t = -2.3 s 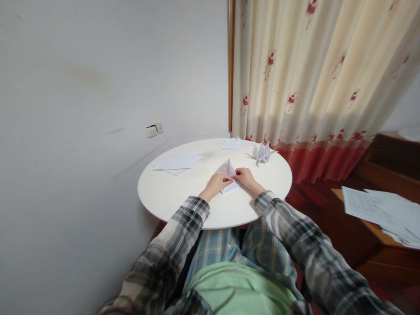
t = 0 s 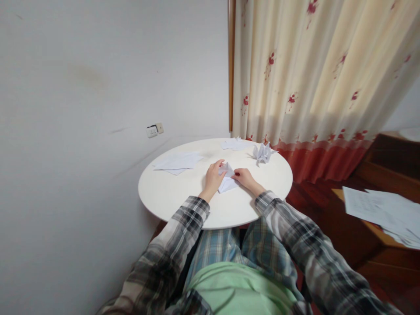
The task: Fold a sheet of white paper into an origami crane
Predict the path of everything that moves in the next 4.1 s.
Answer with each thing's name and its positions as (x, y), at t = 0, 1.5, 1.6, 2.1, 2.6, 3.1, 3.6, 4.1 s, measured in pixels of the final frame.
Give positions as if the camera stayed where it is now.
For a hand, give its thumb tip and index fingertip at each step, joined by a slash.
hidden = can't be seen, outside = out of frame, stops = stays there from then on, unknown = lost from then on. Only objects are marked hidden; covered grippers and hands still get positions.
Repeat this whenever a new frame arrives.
partly folded white origami paper: (228, 179) (228, 170) stops
left hand: (224, 171)/(225, 163) (229, 182)/(237, 180) (229, 182)/(237, 180) (229, 182)/(236, 182) (229, 182)/(235, 181) (230, 182)/(235, 182) (231, 181)/(236, 181) (230, 181)/(236, 178)

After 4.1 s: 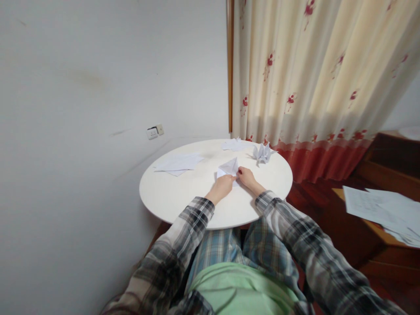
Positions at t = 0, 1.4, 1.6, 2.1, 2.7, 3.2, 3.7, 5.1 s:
left hand: (231, 182)/(237, 179) (227, 180)/(221, 168) (226, 179)/(221, 169) (225, 178)/(222, 174) (223, 175)/(221, 174) (226, 172)/(223, 169) (229, 172)/(225, 167) (232, 183)/(228, 169)
right hand: (239, 173)/(237, 174) (236, 177)/(236, 171) (236, 175)/(236, 170) (240, 174)/(239, 173) (229, 182)/(230, 181) (233, 183)/(228, 180) (233, 181)/(228, 178) (233, 182)/(233, 181)

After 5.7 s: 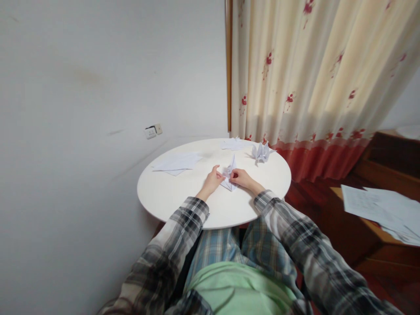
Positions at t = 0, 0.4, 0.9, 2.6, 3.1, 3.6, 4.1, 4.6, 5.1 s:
left hand: (225, 179)/(221, 166) (226, 181)/(224, 173) (227, 182)/(224, 172) (230, 191)/(227, 170) (229, 180)/(228, 172) (226, 181)/(226, 176) (227, 180)/(227, 175) (227, 182)/(226, 176) (227, 182)/(225, 165)

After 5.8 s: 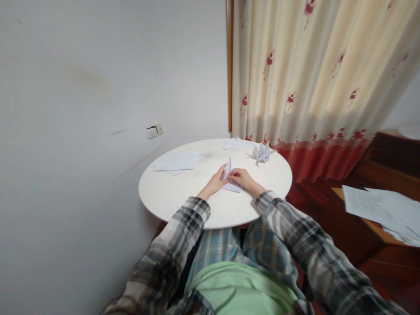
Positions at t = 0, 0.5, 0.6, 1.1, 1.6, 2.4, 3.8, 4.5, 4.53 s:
left hand: (228, 182)/(226, 164) (230, 182)/(229, 166) (229, 181)/(229, 167) (227, 180)/(227, 178) (226, 180)/(227, 180) (227, 180)/(226, 182) (227, 179)/(228, 179) (228, 176)/(230, 173) (228, 176)/(230, 173)

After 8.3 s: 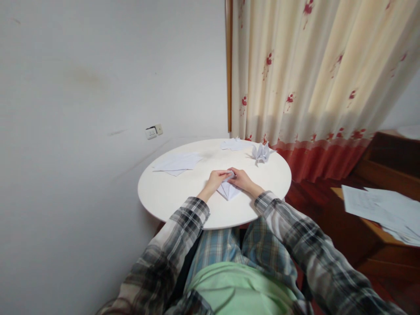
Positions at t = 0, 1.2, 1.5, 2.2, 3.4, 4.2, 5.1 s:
left hand: (232, 175)/(232, 173) (232, 172)/(231, 172) (233, 174)/(231, 173) (230, 172)/(228, 174) (224, 179)/(224, 178) (222, 179)/(228, 179) (225, 181)/(233, 178)
right hand: (229, 181)/(226, 173) (230, 180)/(227, 174) (230, 181)/(227, 173) (231, 180)/(227, 174) (230, 180)/(231, 172) (232, 177)/(233, 165) (234, 176)/(226, 173)

